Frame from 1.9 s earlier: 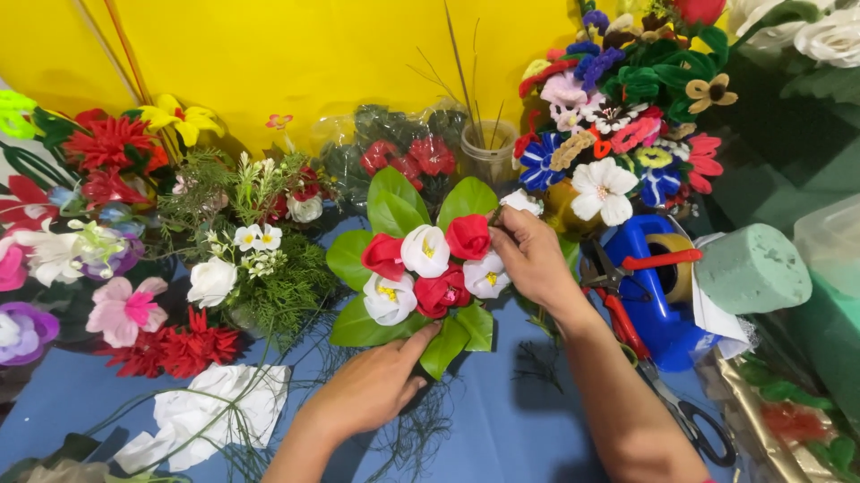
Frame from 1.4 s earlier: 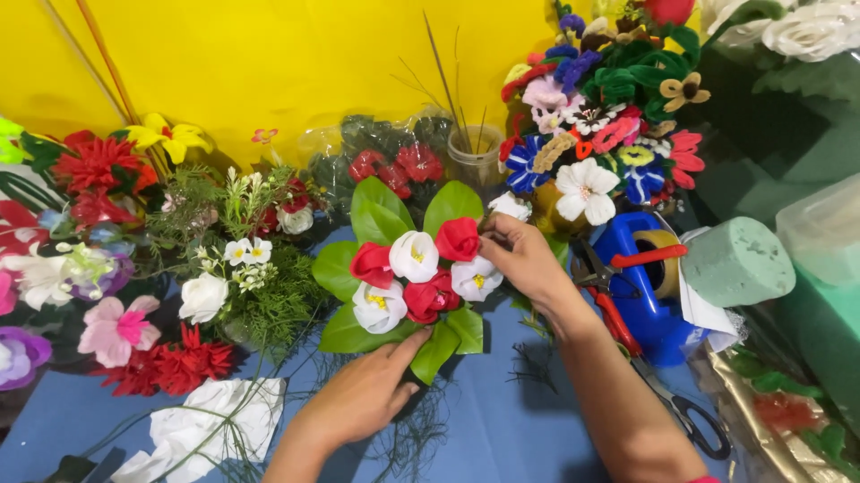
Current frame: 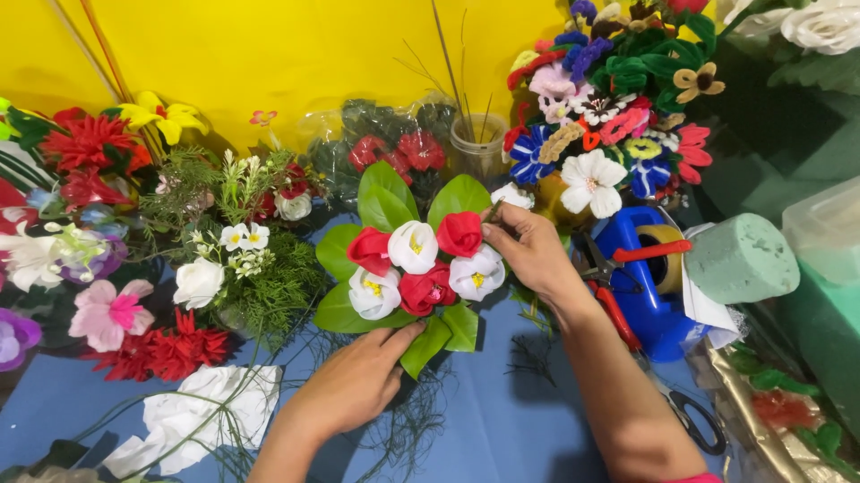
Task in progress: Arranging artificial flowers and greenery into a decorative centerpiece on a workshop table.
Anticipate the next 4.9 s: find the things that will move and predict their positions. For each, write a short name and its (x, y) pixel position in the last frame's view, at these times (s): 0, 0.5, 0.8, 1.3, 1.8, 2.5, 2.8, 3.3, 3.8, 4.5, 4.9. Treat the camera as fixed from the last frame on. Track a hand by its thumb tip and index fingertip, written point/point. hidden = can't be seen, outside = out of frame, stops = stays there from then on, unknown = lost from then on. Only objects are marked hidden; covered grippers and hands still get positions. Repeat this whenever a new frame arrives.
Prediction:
left hand: (396, 373)/(422, 323) (404, 382)/(420, 322) (401, 384)/(415, 322) (399, 383)/(411, 321) (354, 341)/(361, 308) (345, 321)/(342, 273) (333, 308)/(326, 265) (351, 311)/(346, 256) (333, 314)/(341, 297) (386, 359)/(383, 352) (421, 351)/(390, 307)
right hand: (481, 226)/(482, 235) (501, 232)/(492, 206) (531, 216)/(523, 190) (541, 220)/(532, 193) (554, 226)/(544, 202) (554, 240)/(544, 217) (549, 244)/(540, 222) (522, 260)/(504, 241) (544, 249)/(527, 229) (569, 229)/(547, 224) (517, 307)/(525, 266)

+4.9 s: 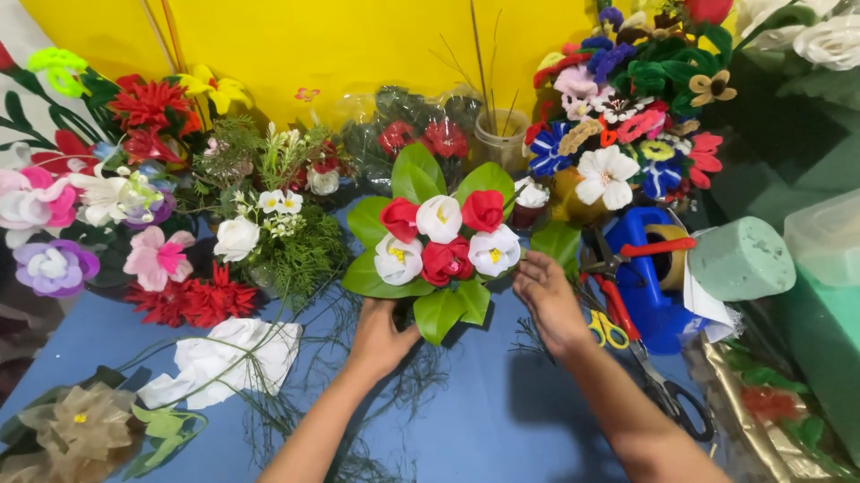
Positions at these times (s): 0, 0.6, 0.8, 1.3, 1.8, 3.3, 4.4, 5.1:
red and white tulip centerpiece with green leaves: (441, 247) (450, 247) (462, 250) (460, 255) (452, 257) (445, 256) stops
thick green stem stick: hidden hidden hidden hidden hidden (554, 300) (584, 300) (451, 301)
left hand: (430, 323)/(404, 281) (446, 312)/(419, 271) (451, 315)/(426, 273) (437, 324)/(414, 278) (431, 336)/(415, 292) (421, 330)/(404, 287) (495, 451)/(492, 446) (472, 313)/(481, 310)
right hand: (523, 290)/(534, 254) (488, 309)/(496, 276) (485, 313)/(495, 279) (482, 330)/(493, 291) (469, 336)/(482, 300) (553, 310)/(553, 303) (594, 276)/(590, 278) (520, 297)/(510, 275)

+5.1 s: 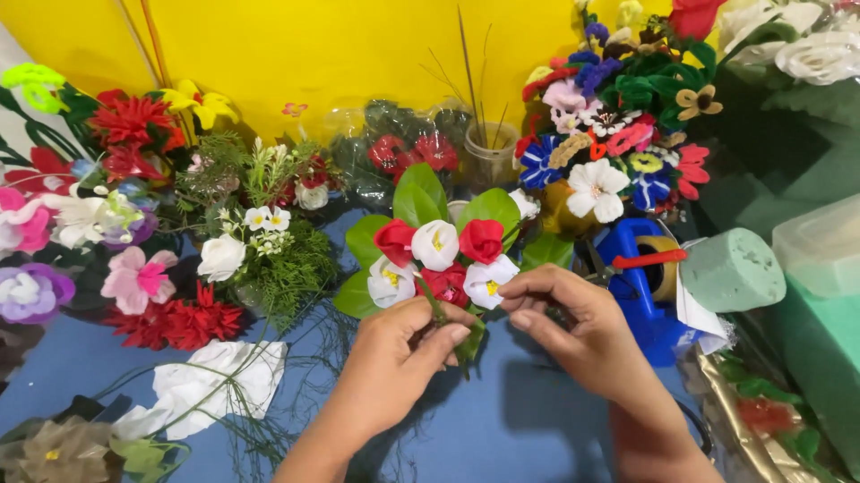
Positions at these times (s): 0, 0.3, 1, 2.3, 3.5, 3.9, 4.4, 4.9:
thick green stem stick: (443, 319) (485, 362) (511, 328) (286, 238) (363, 241) stops
left hand: (465, 332)/(475, 327) (499, 355)/(515, 366) (487, 348)/(508, 317) (276, 237)/(287, 225) (362, 243)/(375, 238) (359, 244)/(373, 239) (353, 242)/(370, 241) (352, 241)/(369, 241)
right hand: (514, 314)/(503, 292) (505, 315)/(489, 279) (560, 253)/(560, 243) (552, 263)/(545, 252) (511, 287)/(503, 272) (505, 286)/(498, 272) (504, 285)/(495, 271) (490, 317)/(484, 260)

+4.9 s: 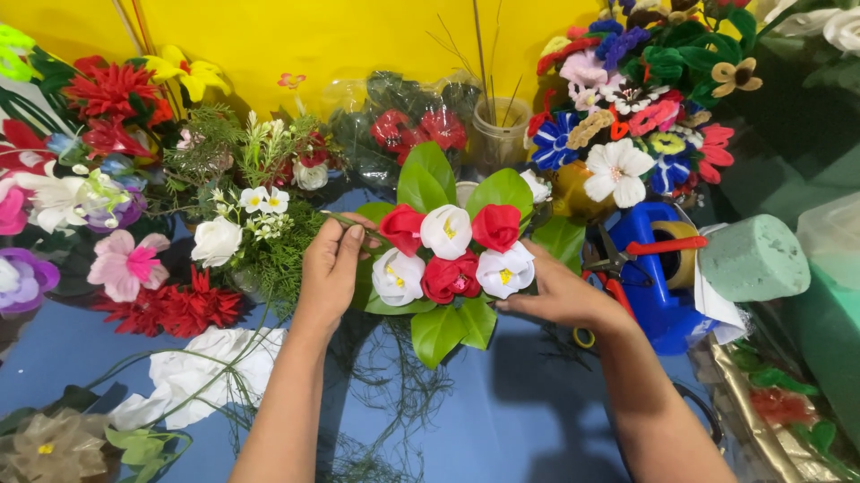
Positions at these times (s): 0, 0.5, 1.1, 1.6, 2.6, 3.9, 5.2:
left hand: (353, 225)/(372, 225) (358, 227)/(375, 227) (366, 228)/(379, 226) (369, 231)/(378, 227) (374, 238)/(382, 235) (367, 231)/(378, 235) (132, 230)/(144, 222)
right hand: (498, 305)/(492, 246) (488, 314)/(485, 241) (484, 315)/(481, 242) (492, 312)/(481, 256) (494, 310)/(483, 260) (571, 274)/(559, 229) (564, 301)/(572, 307)

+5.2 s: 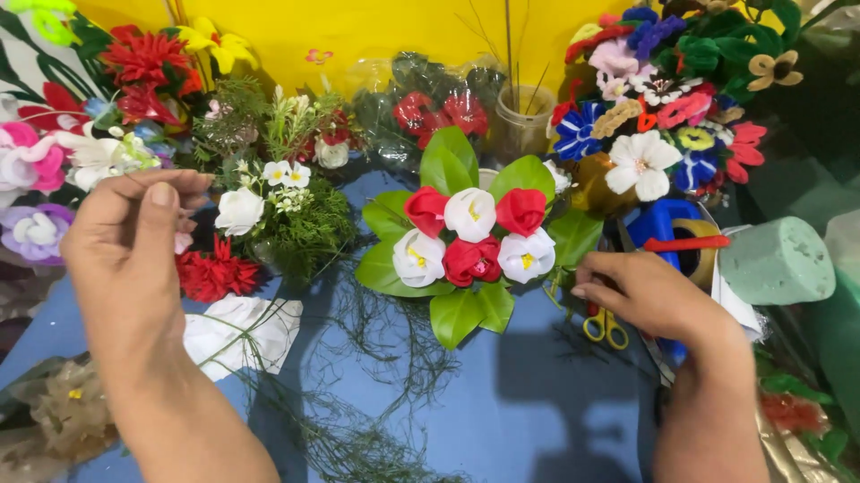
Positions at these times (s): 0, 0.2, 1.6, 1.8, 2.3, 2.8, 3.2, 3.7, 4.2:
beige mesh flower with leaves: (70, 402) (70, 402) (65, 414) (70, 414) (114, 368) (37, 395) stops
long wispy fern strand: (302, 416) (302, 416) (302, 416) (302, 416) (302, 416) (326, 414) (337, 400) (327, 379) (306, 389)
left hand: (171, 184)/(182, 178) (196, 233)/(209, 218) (53, 375)/outside (48, 394)/(16, 418) (88, 371)/(41, 362) (274, 342)/(255, 334) (292, 335)/(262, 343) (244, 301)/(248, 305) (228, 287)/(237, 285)
right hand: (579, 288)/(587, 295) (600, 291)/(601, 283) (587, 313)/(582, 284) (581, 311)/(573, 286) (585, 314)/(573, 282) (588, 315)/(578, 283) (585, 310)/(578, 285) (566, 315)/(561, 292) (560, 322)/(548, 296)

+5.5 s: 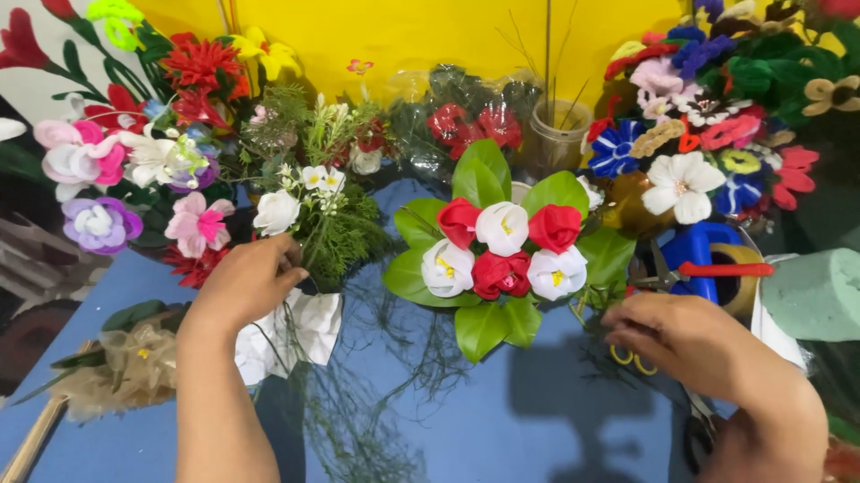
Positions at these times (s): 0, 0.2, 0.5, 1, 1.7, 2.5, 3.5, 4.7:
red and white tulip centerpiece with green leaves: (499, 255) (499, 255) (499, 255) (496, 253) (483, 241) (480, 238) (492, 240) (492, 240)
long wispy fern strand: (343, 396) (401, 395) stops
small dark green sprig: (594, 365) (594, 365) (594, 365) (594, 365) (594, 365) (594, 365) (630, 302) (567, 334)
left hand: (301, 272)/(295, 267) (350, 275)/(346, 268) (393, 320)/(409, 307) (443, 316)/(442, 327) (457, 308)/(449, 273) (438, 308)/(425, 291) (471, 374)/(454, 363) (568, 368)/(565, 373)
right hand: (613, 337)/(605, 331) (597, 339)/(595, 334) (558, 348)/(557, 328) (516, 332)/(521, 311) (522, 311)/(525, 301) (627, 301)/(618, 275) (686, 289)/(682, 294) (571, 350)/(587, 348)

